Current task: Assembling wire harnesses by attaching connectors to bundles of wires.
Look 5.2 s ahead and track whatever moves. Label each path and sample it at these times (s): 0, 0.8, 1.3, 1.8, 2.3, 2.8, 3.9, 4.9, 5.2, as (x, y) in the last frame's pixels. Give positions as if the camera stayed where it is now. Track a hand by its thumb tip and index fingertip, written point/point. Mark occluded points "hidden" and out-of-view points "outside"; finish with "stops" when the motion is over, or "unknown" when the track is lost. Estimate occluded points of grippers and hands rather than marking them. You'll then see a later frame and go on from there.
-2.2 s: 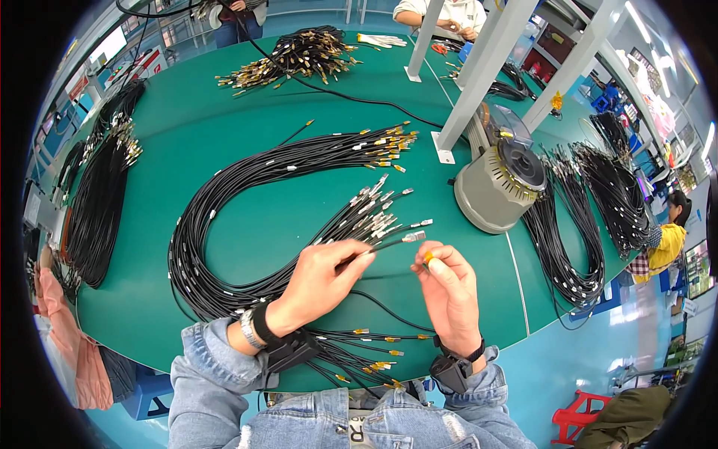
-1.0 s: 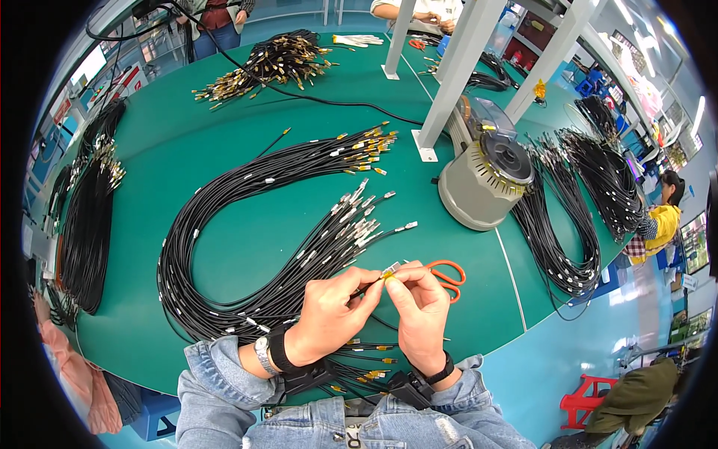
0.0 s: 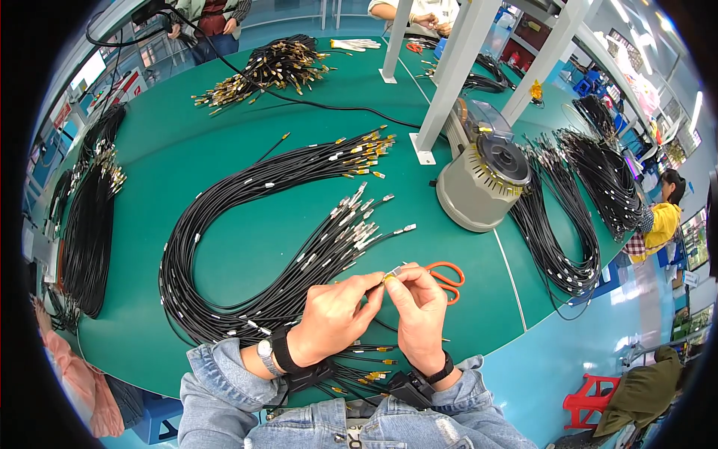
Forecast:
black cable with metal connector: (375, 286) (375, 269) (372, 277) (377, 281) (379, 286) (377, 296) hidden hidden hidden
small piece of yellow tape: hidden hidden hidden hidden hidden hidden (525, 187) (455, 238) (428, 260)
left hand: (380, 290)/(380, 276) (369, 278)/(374, 261) (373, 281)/(370, 274) (374, 284)/(371, 286) (374, 286)/(375, 295) (374, 284)/(373, 317) (345, 308)/(341, 291) (356, 268)/(349, 253) (381, 258)/(379, 248)
right hand: (389, 284)/(391, 282) (392, 284)/(386, 273) (386, 284)/(385, 282) (385, 287)/(384, 283) (387, 288)/(388, 284) (389, 292)/(383, 290) (532, 183)/(528, 190) (461, 237)/(458, 250) (436, 260)/(434, 272)

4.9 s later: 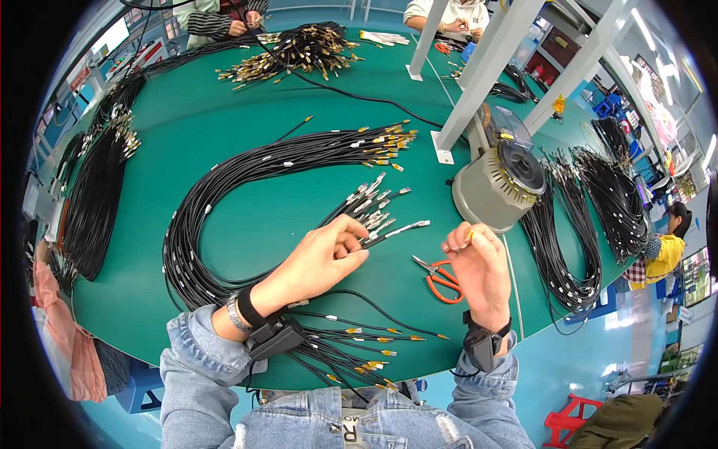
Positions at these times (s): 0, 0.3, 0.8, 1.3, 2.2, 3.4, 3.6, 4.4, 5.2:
black cable with metal connector: hidden (397, 234) (353, 275) (393, 249) (369, 239) (372, 252) (374, 257) (374, 259) (380, 256)
small piece of yellow tape: (469, 236) (441, 254) (433, 252) (434, 260) (429, 252) (381, 259) stops
left hand: (367, 254)/(361, 239) (394, 247)/(393, 237) (364, 280)/(362, 272) (393, 253)/(394, 244) (359, 250)/(363, 238) (360, 262)/(365, 252) (362, 265)/(367, 255) (364, 264)/(367, 258) (363, 267)/(379, 255)
right hand: (475, 235)/(470, 248) (449, 254)/(445, 267) (441, 252)/(435, 263) (438, 264)/(433, 271) (432, 256)/(429, 265) (382, 268)/(382, 265) stops

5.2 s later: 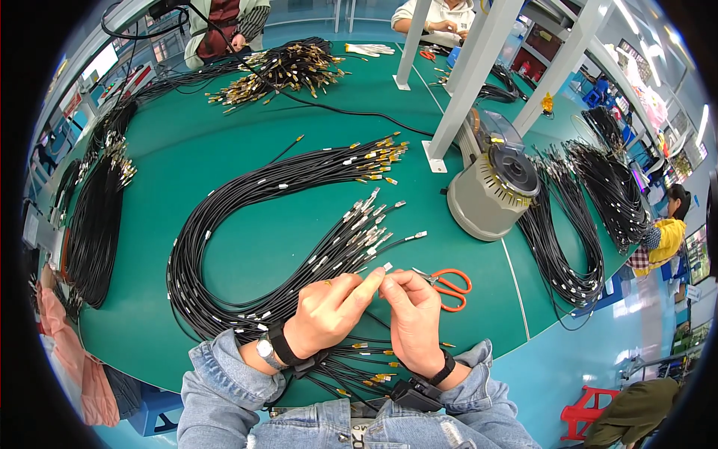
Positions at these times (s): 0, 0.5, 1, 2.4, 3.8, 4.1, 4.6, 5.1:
black cable with metal connector: (379, 273) (376, 269) (371, 266) (372, 280) (378, 284) (391, 296) hidden hidden
small piece of yellow tape: (379, 275) (379, 275) (375, 270) (377, 277) (385, 280) (398, 295) hidden hidden
U-shaped bundle of black cables: (200, 222) (200, 222) (200, 222) (200, 222) (200, 222) (200, 222) (181, 257) (170, 255)
left hand: (364, 284)/(378, 272) (359, 280)/(369, 268) (362, 274)/(366, 263) (363, 279)/(364, 284) (375, 279)/(382, 303) (383, 291)/(386, 300) (275, 345)/(264, 296) (224, 338)/(222, 302)
right hand: (385, 284)/(383, 283) (384, 284)/(378, 279) (384, 281)/(373, 278) (378, 286)/(376, 288) (391, 282)/(380, 276) (401, 279)/(391, 279) (387, 374)/(370, 338) (343, 367)/(310, 350)

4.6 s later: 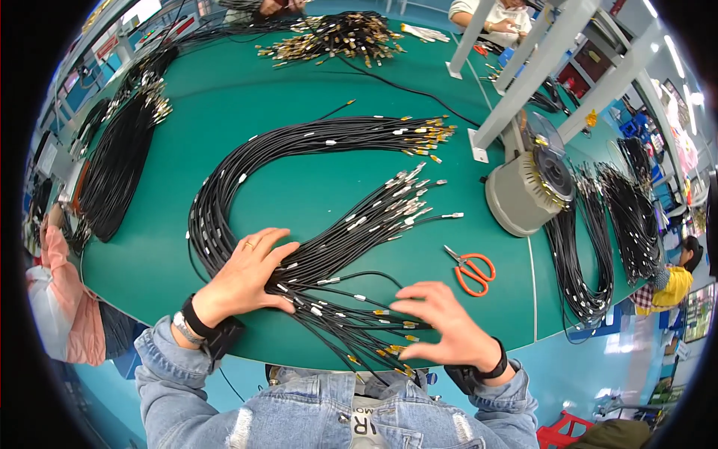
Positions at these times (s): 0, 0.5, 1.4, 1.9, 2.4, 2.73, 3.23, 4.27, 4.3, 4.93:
U-shaped bundle of black cables: (218, 191) (204, 188) (215, 177) (246, 154) (246, 154) (246, 154) (207, 177) (215, 172) stops
black cable with metal connector: hidden hidden hidden hidden hidden hidden (405, 193) (423, 220) (425, 216) (367, 254)
small piece of yellow tape: hidden hidden hidden hidden (564, 205) (554, 225) (440, 254) (458, 242) (459, 243) (406, 223)
left hand: (293, 301)/(294, 248) (238, 288)/(245, 249) (287, 304)/(308, 269) (288, 306)/(308, 283) (297, 310)/(313, 286) (333, 273)/(338, 254) (327, 241)/(332, 233) (358, 244)/(350, 240) (361, 244)/(353, 238) (364, 265)/(362, 261)
right hand: (405, 347)/(397, 307) (357, 335)/(328, 312) (487, 276)/(484, 265) (576, 218)/(570, 217) (575, 206)/(569, 208) (561, 224)/(556, 234) (449, 254)/(445, 257) (466, 245)/(459, 245) (464, 246)/(457, 246) (416, 229)/(406, 225)

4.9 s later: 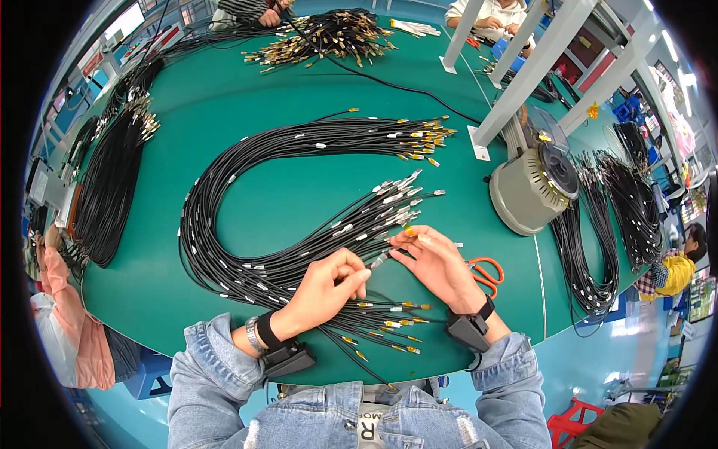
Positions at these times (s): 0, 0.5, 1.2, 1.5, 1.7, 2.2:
small piece of yellow tape: (409, 232) (372, 263) stops
right hand: (420, 238)/(410, 235) (377, 274)/(376, 272) stops

